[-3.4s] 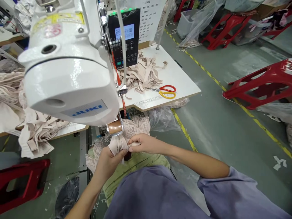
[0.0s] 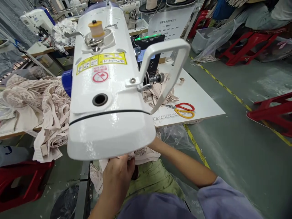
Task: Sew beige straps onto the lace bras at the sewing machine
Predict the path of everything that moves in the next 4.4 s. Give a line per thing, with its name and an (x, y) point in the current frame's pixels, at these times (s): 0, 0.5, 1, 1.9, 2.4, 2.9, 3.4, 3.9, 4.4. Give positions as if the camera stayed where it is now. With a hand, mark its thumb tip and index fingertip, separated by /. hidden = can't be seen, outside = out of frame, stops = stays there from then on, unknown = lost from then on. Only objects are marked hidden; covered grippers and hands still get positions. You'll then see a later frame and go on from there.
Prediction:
beige lace bra: (135, 156) (142, 154) (136, 152) (136, 153) (151, 156) (142, 157) (140, 154) (141, 154) (143, 155)
left hand: (130, 158)/(127, 142) (128, 157)/(126, 142) (130, 158)/(126, 142) (141, 168)/(126, 153) (144, 188)/(147, 176) (136, 171)/(137, 178) (135, 171)/(137, 179) (135, 166)/(135, 174) (128, 165)/(131, 170)

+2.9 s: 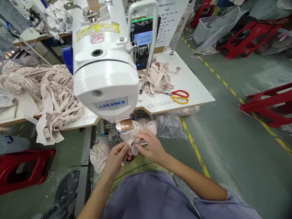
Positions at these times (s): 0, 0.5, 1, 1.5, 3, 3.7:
beige lace bra: (136, 135) (134, 133) (135, 134) (137, 134) (127, 139) (128, 138)
red and yellow scissors: (177, 96) (177, 96) (177, 96) (176, 99) (136, 154) (138, 153)
left hand: (130, 145)/(131, 152) (130, 146)/(132, 153) (130, 143)/(130, 150) (124, 141)/(127, 147) (119, 144)/(122, 151) (121, 143)/(122, 152)
right hand: (136, 144)/(133, 137) (133, 146)/(130, 145) (141, 137)/(139, 136) (177, 101)/(177, 98) (139, 159)/(134, 149) (142, 155)/(137, 148)

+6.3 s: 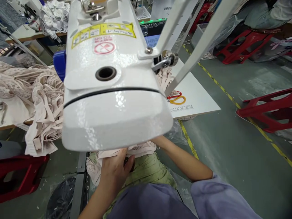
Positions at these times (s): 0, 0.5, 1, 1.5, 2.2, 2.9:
beige lace bra: (135, 150) (136, 151) (133, 149) (133, 148) (137, 146) (151, 151)
left hand: (130, 155)/(128, 138) (129, 154)/(128, 137) (127, 155)/(126, 140) (128, 154)/(127, 139) (130, 154)/(115, 138) (142, 183)/(138, 163)

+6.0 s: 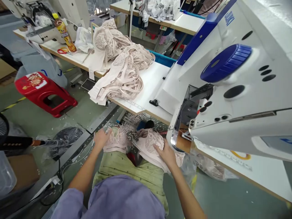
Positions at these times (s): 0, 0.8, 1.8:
beige lace bra: hidden (172, 181) (205, 186)
left hand: (113, 133)/(110, 133) (165, 163)/(160, 167) (201, 181)/(195, 176)

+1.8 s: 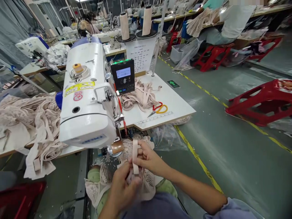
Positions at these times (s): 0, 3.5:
beige lace bra: (139, 173) (128, 160)
left hand: (136, 172)/(137, 169) (113, 156)/(115, 151)
right hand: (135, 159)/(132, 144) (116, 132)/(117, 133)

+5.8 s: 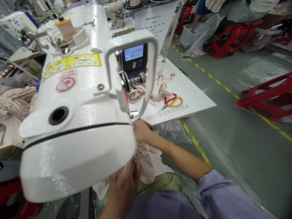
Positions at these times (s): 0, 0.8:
beige lace bra: (146, 163) (139, 165)
left hand: (135, 160)/(132, 147) (112, 154)/(111, 157)

